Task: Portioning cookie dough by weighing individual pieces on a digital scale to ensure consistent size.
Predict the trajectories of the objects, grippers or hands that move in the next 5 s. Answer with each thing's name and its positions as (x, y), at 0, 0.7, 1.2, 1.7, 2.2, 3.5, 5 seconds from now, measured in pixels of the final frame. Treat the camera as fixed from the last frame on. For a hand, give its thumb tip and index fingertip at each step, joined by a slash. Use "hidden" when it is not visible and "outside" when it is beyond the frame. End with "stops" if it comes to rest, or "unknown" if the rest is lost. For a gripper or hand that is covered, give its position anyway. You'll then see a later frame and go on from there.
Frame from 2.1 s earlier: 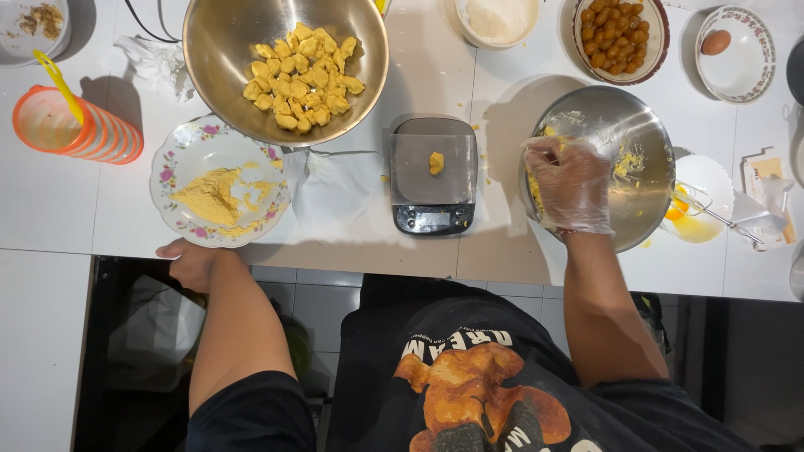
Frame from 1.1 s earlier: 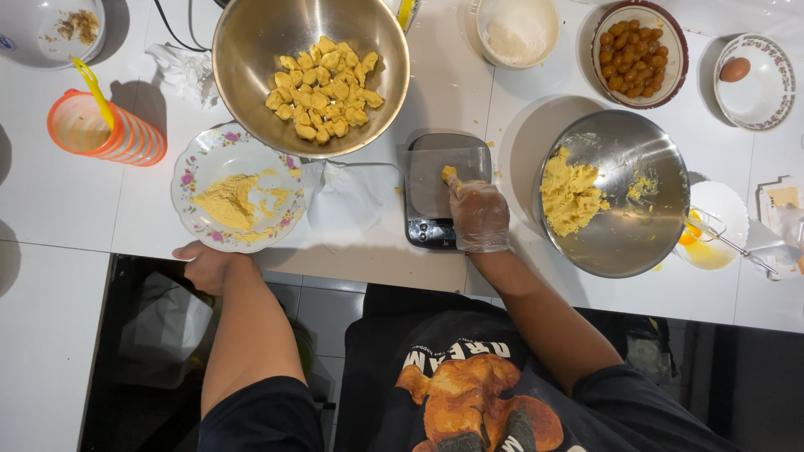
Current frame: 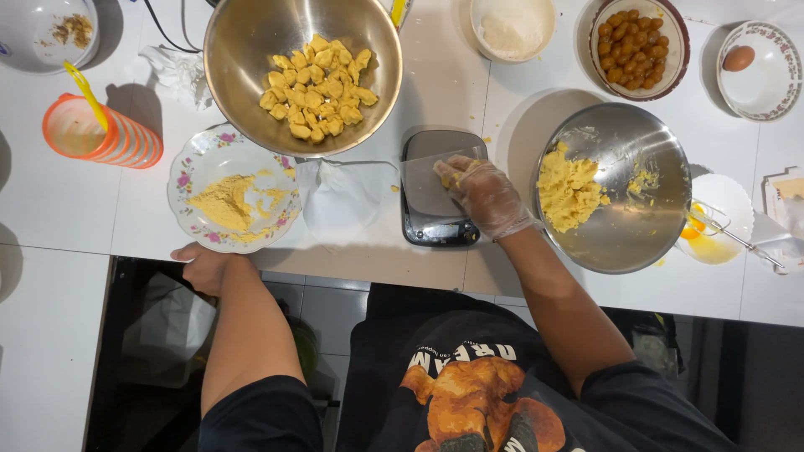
small yellow dough piece: (450, 180) (448, 170) (448, 170) (448, 170) (448, 170) (446, 167) (355, 102)
right hand: (447, 184)/(448, 175) (574, 137)/(569, 140) (564, 147)/(568, 143) (580, 143)/(579, 139) (460, 166)/(458, 155) (442, 177)/(446, 161) (353, 50)/(351, 82)

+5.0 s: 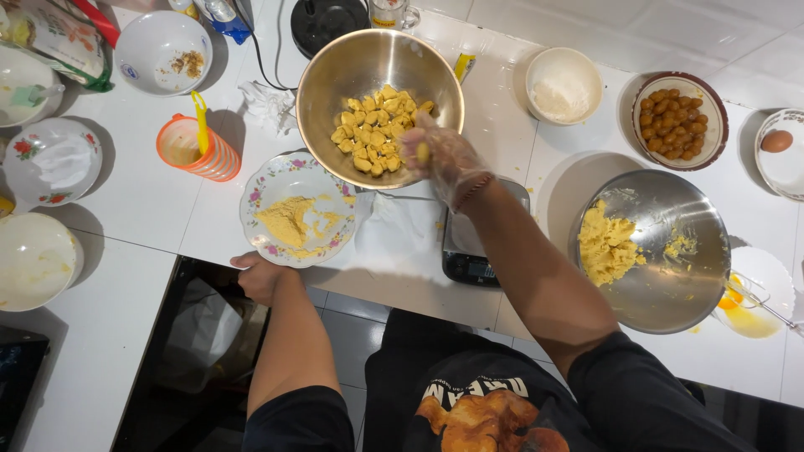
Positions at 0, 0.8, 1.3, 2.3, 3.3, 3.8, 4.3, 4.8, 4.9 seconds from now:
right hand: (427, 109)/(420, 134) (627, 247)/(628, 224) (620, 223)/(615, 238) (622, 203)/(622, 243) (606, 267)/(595, 249) (591, 265)/(584, 262) (595, 243)/(602, 231) (484, 216)/(483, 219) (497, 210)/(494, 206)

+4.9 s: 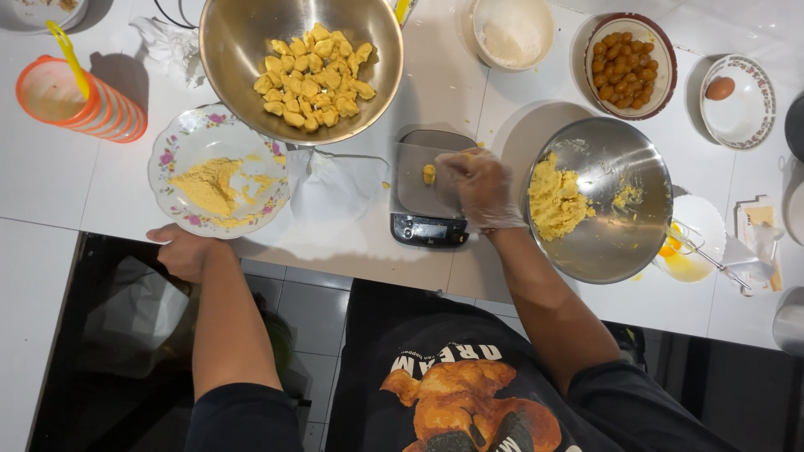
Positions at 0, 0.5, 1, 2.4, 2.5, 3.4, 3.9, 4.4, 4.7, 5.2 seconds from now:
small yellow dough piece: hidden hidden hidden hidden hidden hidden hidden hidden (599, 210) (561, 189)
right hand: (444, 165)/(440, 161) (461, 161)/(458, 151) (424, 185)/(426, 172) (577, 79)/(548, 61) (586, 110)/(587, 94) (545, 198)/(550, 208) (570, 211)/(563, 201) (540, 208)/(552, 215) (634, 241)/(597, 216) (583, 147)/(554, 178)

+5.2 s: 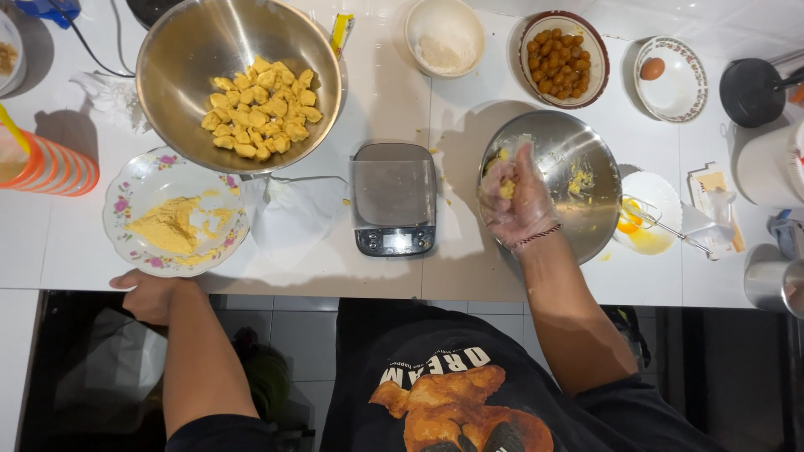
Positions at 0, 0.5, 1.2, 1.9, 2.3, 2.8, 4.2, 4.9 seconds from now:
small yellow dough piece: (506, 188) (457, 191) (398, 194) (403, 193) (412, 174) hidden hidden hidden
left hand: (109, 286)/(151, 279) (111, 285)/(158, 281) (114, 285)/(160, 280) (119, 282)/(161, 284) (115, 283)/(161, 284) (115, 280)/(159, 285) (139, 311)/(152, 298) (145, 282)/(141, 279)
right hand: (521, 146)/(499, 179) (409, 171)/(400, 171) (456, 170)/(457, 153) (391, 201)/(390, 194) (411, 179)/(406, 163) (396, 69)/(389, 119) (519, 171)/(527, 179) (586, 176)/(574, 155)

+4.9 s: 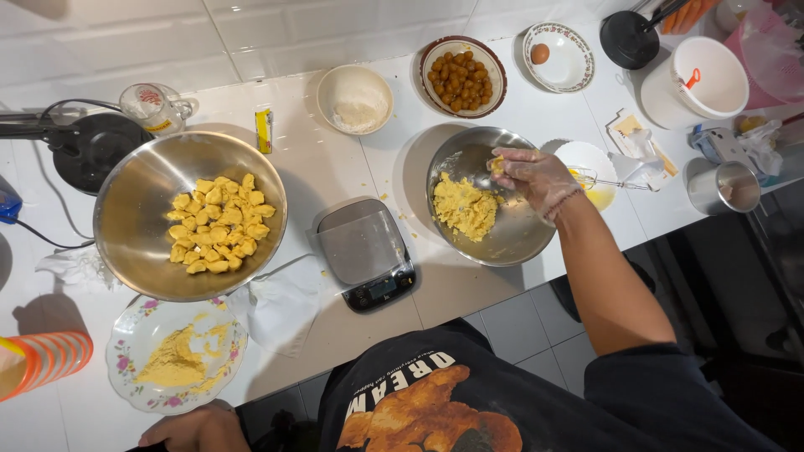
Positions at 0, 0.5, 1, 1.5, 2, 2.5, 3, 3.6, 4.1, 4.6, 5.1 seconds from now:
small yellow dough piece: (496, 166) (505, 173) (514, 180) (523, 188) (433, 223) (354, 253) (354, 253) (364, 243) (371, 238) (355, 245) (359, 242)
left hand: (165, 418)/(160, 417) (139, 439)/(164, 408) (134, 442)/(165, 416) (137, 439)/(165, 414) (132, 434)/(165, 413) (125, 436)/(167, 408) (134, 433)/(174, 405) stops
right hand: (513, 172)/(497, 157) (547, 153)/(533, 193) (505, 188)/(504, 190) (521, 183)/(530, 182) (407, 206)/(423, 236) (373, 232)/(361, 224) (379, 228)/(377, 218) (359, 249)/(364, 240) (368, 245)/(367, 223) (357, 247)/(351, 239) (369, 247)/(368, 248)

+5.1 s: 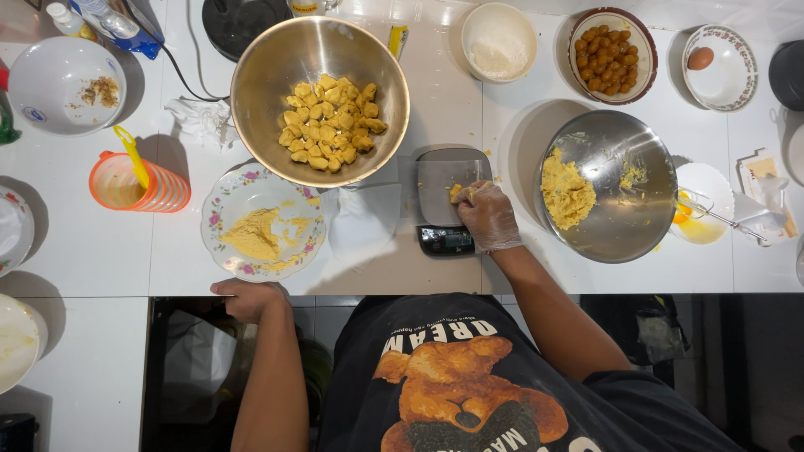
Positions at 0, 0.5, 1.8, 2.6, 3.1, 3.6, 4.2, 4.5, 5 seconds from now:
small yellow dough piece: (456, 192) (456, 189) (476, 181) (371, 135) (282, 118) stops
right hand: (462, 200)/(462, 201) (603, 165)/(601, 156) (480, 175)/(476, 168) (381, 84)/(358, 107) (587, 83)/(541, 76) (552, 183)/(571, 153) (561, 172)/(556, 175) (586, 155)/(588, 148) (562, 180)/(559, 176)

